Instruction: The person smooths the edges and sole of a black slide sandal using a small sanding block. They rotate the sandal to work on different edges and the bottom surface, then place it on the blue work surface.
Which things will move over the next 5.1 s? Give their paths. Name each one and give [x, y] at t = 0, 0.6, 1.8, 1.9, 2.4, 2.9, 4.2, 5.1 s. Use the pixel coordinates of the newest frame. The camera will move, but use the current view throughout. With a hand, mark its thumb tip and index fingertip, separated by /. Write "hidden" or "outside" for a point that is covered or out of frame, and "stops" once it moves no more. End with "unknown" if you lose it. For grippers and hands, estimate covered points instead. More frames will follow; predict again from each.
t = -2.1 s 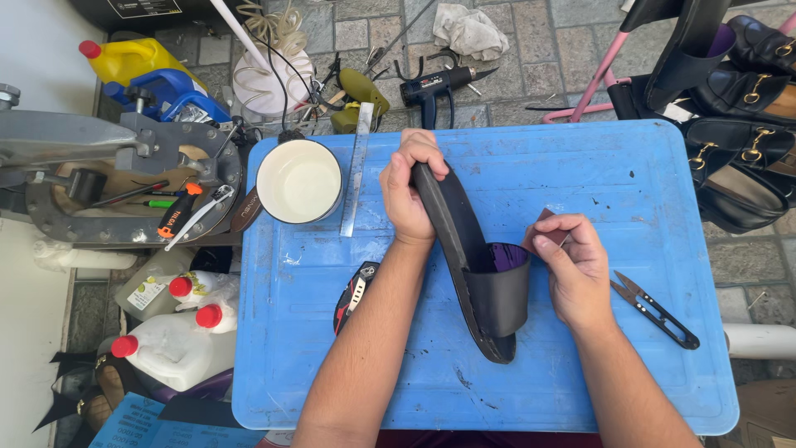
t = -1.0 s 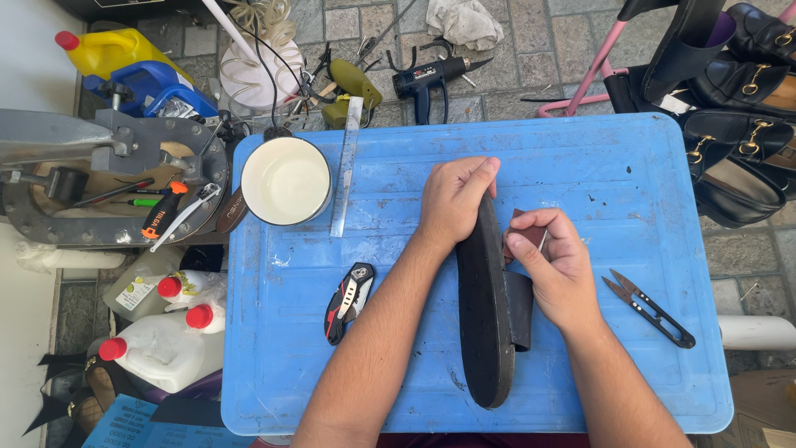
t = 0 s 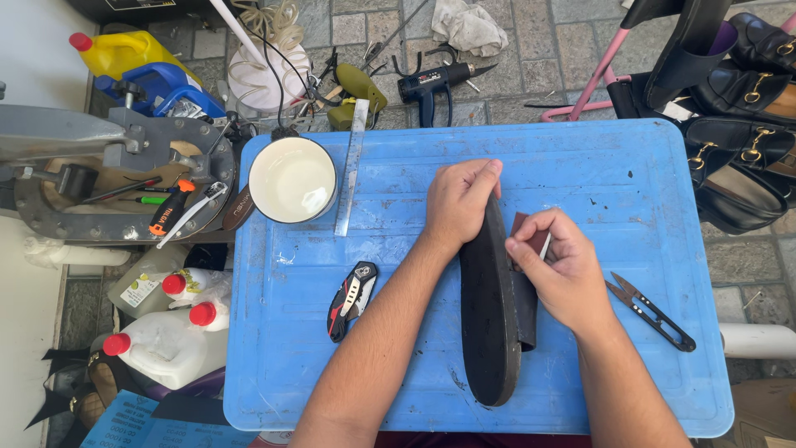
small reddish-brown sanding block: [529, 234] [520, 244] [521, 240] [522, 237] [525, 237] [523, 237] [520, 237] [514, 241]
right hand: [511, 247]/[524, 241] [506, 264]/[517, 261] [507, 256]/[521, 256] [508, 251]/[522, 253] [509, 251]/[528, 251] [508, 252]/[527, 250] [503, 257]/[521, 254] [500, 260]/[520, 259]

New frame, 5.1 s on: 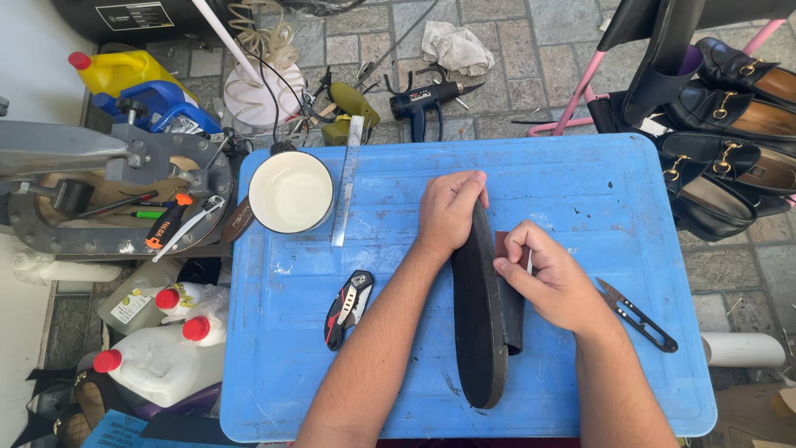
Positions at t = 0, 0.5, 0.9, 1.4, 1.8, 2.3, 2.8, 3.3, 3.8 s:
black slide sandal: [481, 300] [481, 300] [480, 300] [478, 299] [477, 300] [479, 300] [480, 300] [456, 295] [460, 297]
small reddish-brown sanding block: [510, 248] [512, 245] [511, 245] [510, 248] [507, 250] [507, 246] [517, 229] [558, 228] [523, 246]
left hand: [481, 174]/[482, 204] [481, 175]/[482, 204] [481, 173]/[481, 204] [479, 176]/[480, 204] [478, 175]/[481, 204] [477, 175]/[479, 204] [481, 179]/[482, 205] [463, 177]/[487, 191] [466, 180]/[499, 192]
right hand: [497, 266]/[516, 264] [498, 261]/[519, 261] [497, 260]/[521, 259] [497, 263]/[521, 264] [494, 268]/[520, 266] [495, 260]/[519, 258] [503, 242]/[522, 243] [542, 232]/[558, 204] [503, 247]/[509, 225]

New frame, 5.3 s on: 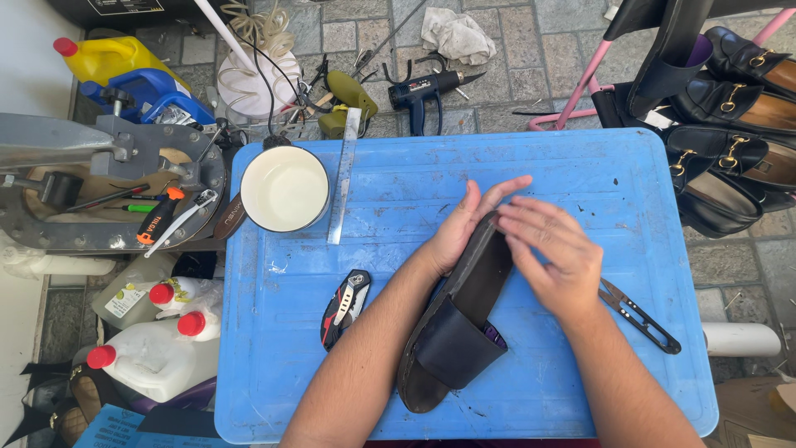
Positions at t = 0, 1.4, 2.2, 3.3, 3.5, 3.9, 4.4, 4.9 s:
black slide sandal: [460, 309] [452, 311] [469, 320] [471, 322] [473, 315] [447, 312] [460, 321] [485, 265]
small reddish-brown sanding block: hidden hidden [550, 218] [516, 285] [540, 257] [549, 226] [567, 219] [629, 211]
left hand: [467, 181]/[527, 183] [469, 180]/[531, 190] [487, 187]/[541, 194] [488, 192]/[530, 213] [517, 208]/[526, 206] [467, 226]/[454, 192] [530, 240]/[509, 199] [524, 282]/[562, 259]
right hand: [508, 236]/[504, 221] [515, 245]/[507, 229] [560, 231]/[554, 221] [525, 276]/[508, 269] [544, 243]/[536, 238] [548, 226]/[560, 201] [560, 218]/[565, 212] [649, 214]/[641, 204]

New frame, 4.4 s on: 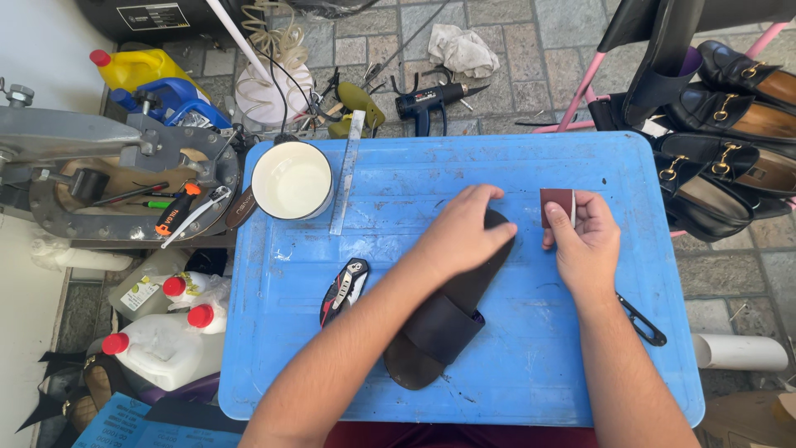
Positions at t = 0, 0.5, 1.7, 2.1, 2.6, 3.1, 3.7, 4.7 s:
black slide sandal: [454, 302] [479, 250] [473, 170] [469, 142] [474, 141] [477, 139] [480, 141] [469, 140]
small reddish-brown sanding block: [557, 207] [615, 197] [528, 229] [530, 231] [524, 232] [527, 234] [541, 227] [503, 232]
left hand: [520, 225]/[501, 187] [516, 267]/[553, 244] [513, 220]/[507, 220] [504, 174]/[494, 192] [518, 177]/[505, 191] [521, 169]/[511, 188] [536, 181]/[524, 190] [493, 197]/[457, 165]
right hand: [550, 205]/[556, 200] [634, 199]/[626, 189] [519, 230]/[518, 219] [527, 232]/[520, 227] [515, 232]/[515, 229] [515, 232]/[518, 230] [532, 223]/[533, 220] [495, 236]/[497, 228]

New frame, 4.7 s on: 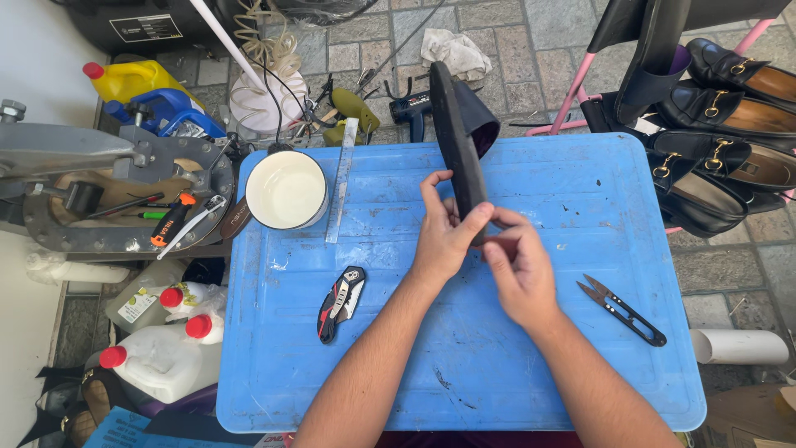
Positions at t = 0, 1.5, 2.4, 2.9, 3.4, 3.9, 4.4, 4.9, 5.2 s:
left hand: [487, 207]/[451, 174] [475, 194]/[443, 165] [482, 199]/[439, 170] [483, 199]/[436, 171] [472, 196]/[440, 172] stops

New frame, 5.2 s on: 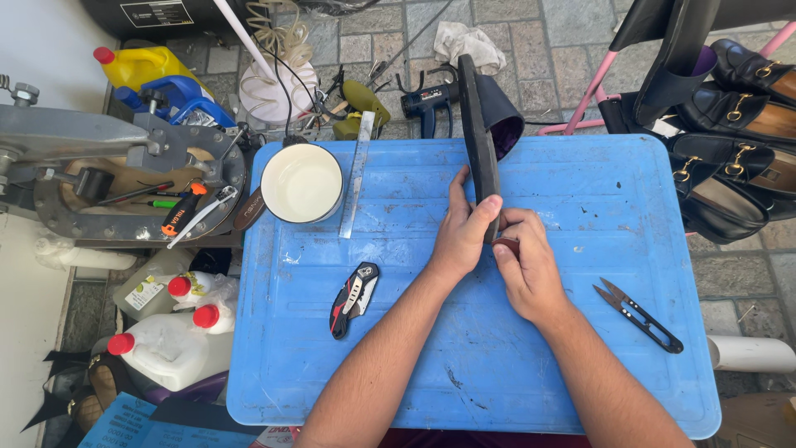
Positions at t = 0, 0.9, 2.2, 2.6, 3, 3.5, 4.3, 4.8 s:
black slide sandal: [481, 144] [483, 144] [487, 145] [485, 145] [463, 148] [496, 159] [482, 159] [457, 154]
small reddish-brown sanding block: [507, 246] [516, 237] [512, 245] [504, 247] [507, 248] [514, 248] [517, 241] [483, 216]
left hand: [494, 195]/[461, 168] [502, 198]/[463, 168] [500, 201]/[469, 170] [490, 196]/[472, 165] [433, 177]/[468, 212] [463, 179]/[503, 203] [506, 212]/[461, 166] [487, 191]/[424, 150]
right hand: [499, 242]/[501, 239] [508, 233]/[510, 232] [507, 242]/[505, 242] [498, 245]/[500, 242] [496, 245]/[499, 244] [500, 248]/[503, 247] [500, 238]/[507, 236] [472, 220]/[469, 205]

